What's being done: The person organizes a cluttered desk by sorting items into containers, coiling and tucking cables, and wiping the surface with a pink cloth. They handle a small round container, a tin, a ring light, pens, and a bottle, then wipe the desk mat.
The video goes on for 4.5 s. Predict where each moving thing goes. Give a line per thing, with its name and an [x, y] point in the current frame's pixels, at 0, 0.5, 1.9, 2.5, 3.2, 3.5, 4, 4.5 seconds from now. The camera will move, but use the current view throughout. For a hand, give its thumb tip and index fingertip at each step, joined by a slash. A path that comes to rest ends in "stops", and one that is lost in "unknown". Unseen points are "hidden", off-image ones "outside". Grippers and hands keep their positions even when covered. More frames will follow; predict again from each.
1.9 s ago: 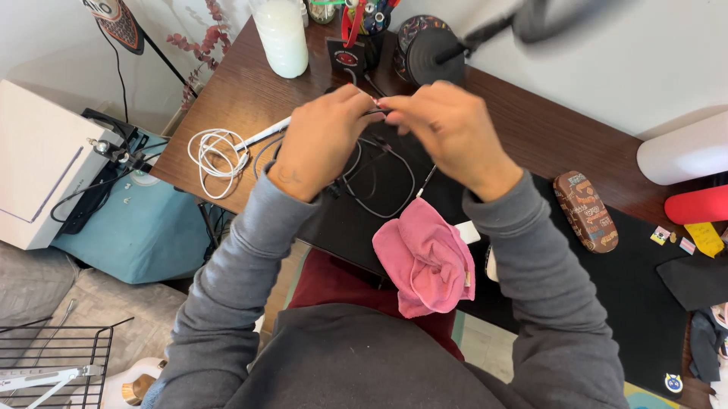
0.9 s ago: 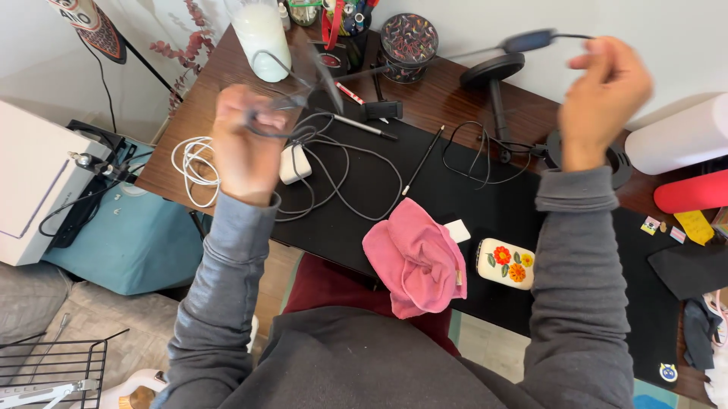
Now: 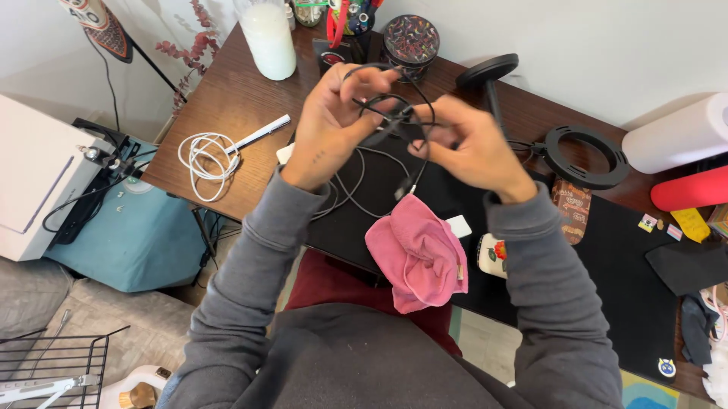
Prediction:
black USB cable with inline controller: [392, 111] [413, 121] [436, 116] [275, 57] [411, 118] [431, 117] [441, 131] [448, 114]
left hand: [381, 113]/[351, 102] [412, 123]/[424, 119] [335, 97]/[351, 105] [291, 60]/[222, 11] [442, 127]/[427, 58] [411, 135]/[437, 77] [435, 160]/[386, 53] [332, 65]/[357, 64]
right hand: [411, 146]/[408, 119] [408, 137]/[413, 132] [552, 100]/[550, 97] [490, 233]/[478, 234] [419, 183]/[446, 106] [440, 117]/[440, 118] [457, 140]/[431, 113] [464, 142]/[448, 132]

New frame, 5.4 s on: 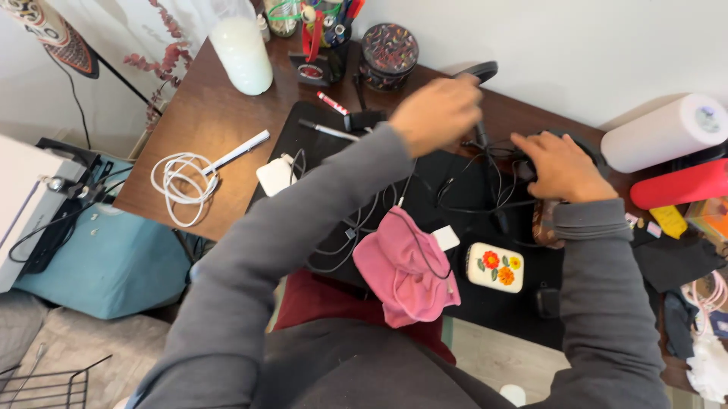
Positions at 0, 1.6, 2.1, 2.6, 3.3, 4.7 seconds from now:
black ring light on stand: [503, 149] outside outside [414, 15] outside [411, 2]
left hand: [468, 120]/[469, 116] [393, 32]/[403, 8] [394, 32]/outside [411, 38]/[405, 9] [387, 16]/outside [393, 25]/[401, 1]

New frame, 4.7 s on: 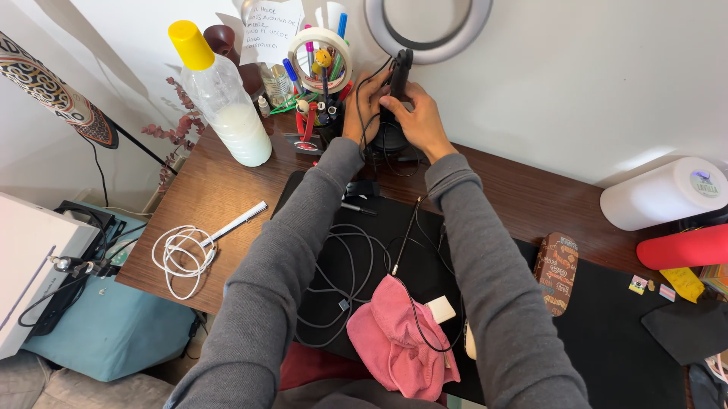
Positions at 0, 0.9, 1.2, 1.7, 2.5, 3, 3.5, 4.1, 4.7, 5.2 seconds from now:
black ring light on stand: [402, 68] [398, 73] [399, 70] [396, 74] [394, 66] [398, 68] [395, 67] [399, 64] [390, 65] [383, 71]
black USB cable with inline controller: [392, 153] [376, 133] [377, 134] [380, 133] [380, 128] [384, 124] [386, 129] [389, 124] [385, 117] [380, 121]
left hand: [386, 87]/[393, 65] [377, 112]/[379, 94] [379, 114]/[379, 95] [387, 122]/[380, 107] [384, 111]/[377, 94] [395, 110]/[387, 89] [390, 116]/[384, 89] [388, 112]/[386, 83] [395, 108]/[383, 94] [385, 110]/[369, 82]
right hand: [383, 95]/[383, 88] [380, 97]/[393, 94] [384, 105]/[389, 82] [382, 112]/[387, 101] [391, 105]/[395, 106] [387, 107]/[386, 99] [385, 120]/[385, 96] [393, 108]/[388, 94] [390, 112]/[389, 88] [379, 127]/[389, 93]

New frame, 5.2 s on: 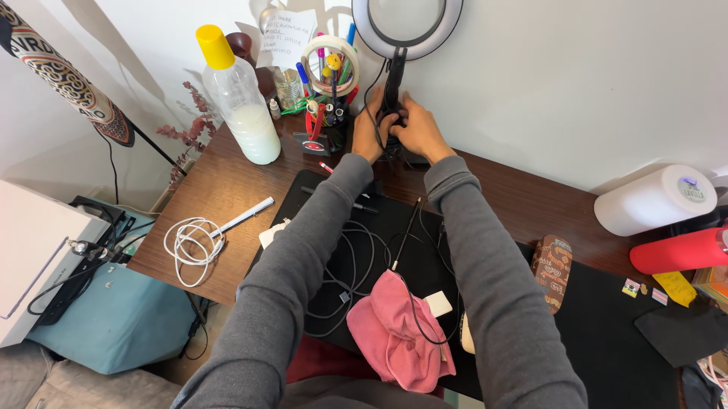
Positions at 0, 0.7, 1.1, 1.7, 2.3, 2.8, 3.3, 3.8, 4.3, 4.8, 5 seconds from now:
black USB cable with inline controller: [389, 123] [380, 147] [415, 171] [402, 150] [419, 144] [423, 145] [428, 124] [425, 201] [438, 163] [418, 144] [410, 155]
red and white pen: [326, 168] [326, 168] [326, 168] [326, 168] [326, 168] [336, 208] [322, 228] stops
left hand: [394, 113]/[380, 86] [373, 168]/[354, 143] [364, 159]/[348, 125] [390, 179]/[363, 139] [390, 154]/[379, 157] [383, 162]/[371, 131] [405, 164]/[378, 128] [391, 206]/[400, 186] [422, 144]/[416, 141] [398, 126]/[415, 119] [370, 135]/[380, 128]
right hand: [388, 129]/[399, 97] [380, 130]/[398, 100] [413, 186]/[414, 163] [409, 157]/[408, 146] [432, 155]/[421, 145] [422, 140]/[434, 116] [440, 115]/[435, 117] [445, 258]/[435, 205] [486, 159]/[467, 136] [441, 153]/[422, 150] [428, 150]/[420, 123]

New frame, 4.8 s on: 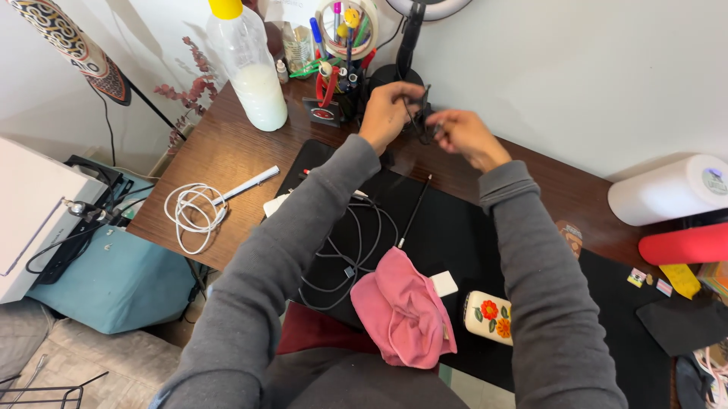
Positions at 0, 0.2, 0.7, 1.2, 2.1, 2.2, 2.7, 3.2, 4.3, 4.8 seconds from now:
black USB cable with inline controller: [423, 116] [414, 127] [391, 161] [402, 167] [431, 69] [428, 71] [479, 135] [465, 211] [410, 364] [475, 297]
left hand: [403, 96]/[422, 89] [373, 105]/[384, 98] [347, 146]/[356, 138] [355, 143]/[354, 140] [393, 126]/[402, 107] [393, 122]/[400, 106] [372, 128]/[371, 119] [430, 213]/[445, 182] [414, 329]/[417, 330] [413, 312]/[419, 305]
right hand: [446, 127]/[427, 123] [434, 122]/[427, 93] [410, 216]/[389, 173] [404, 199]/[404, 185] [430, 88]/[431, 95] [428, 96]/[428, 100] [487, 129]/[484, 130] [486, 244]/[526, 222] [518, 388]/[500, 388] [640, 324]/[611, 314]

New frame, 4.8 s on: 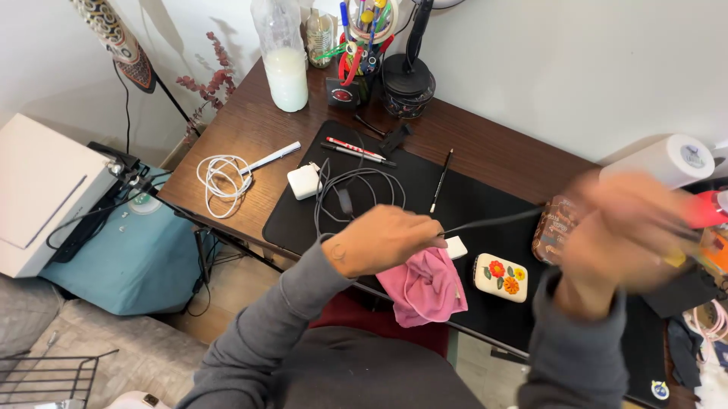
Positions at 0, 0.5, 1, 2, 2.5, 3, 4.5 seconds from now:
black USB cable with inline controller: [489, 223] [466, 178] [516, 124] [533, 47] [469, 54] [429, 97] [414, 78]
left hand: [435, 240]/[440, 236] [450, 208]/[439, 200] [459, 166]/[453, 164] [420, 103]/[413, 100] [426, 82]/[426, 82] [413, 64]/[425, 47] [408, 74]/[403, 72]
right hand: [628, 226]/[604, 223] [446, 222]/[452, 206] [497, 122]/[481, 160] [512, 31]/[507, 26] [494, 32]/[478, 40] [425, 62]/[427, 120] [433, 40]/[425, 74]

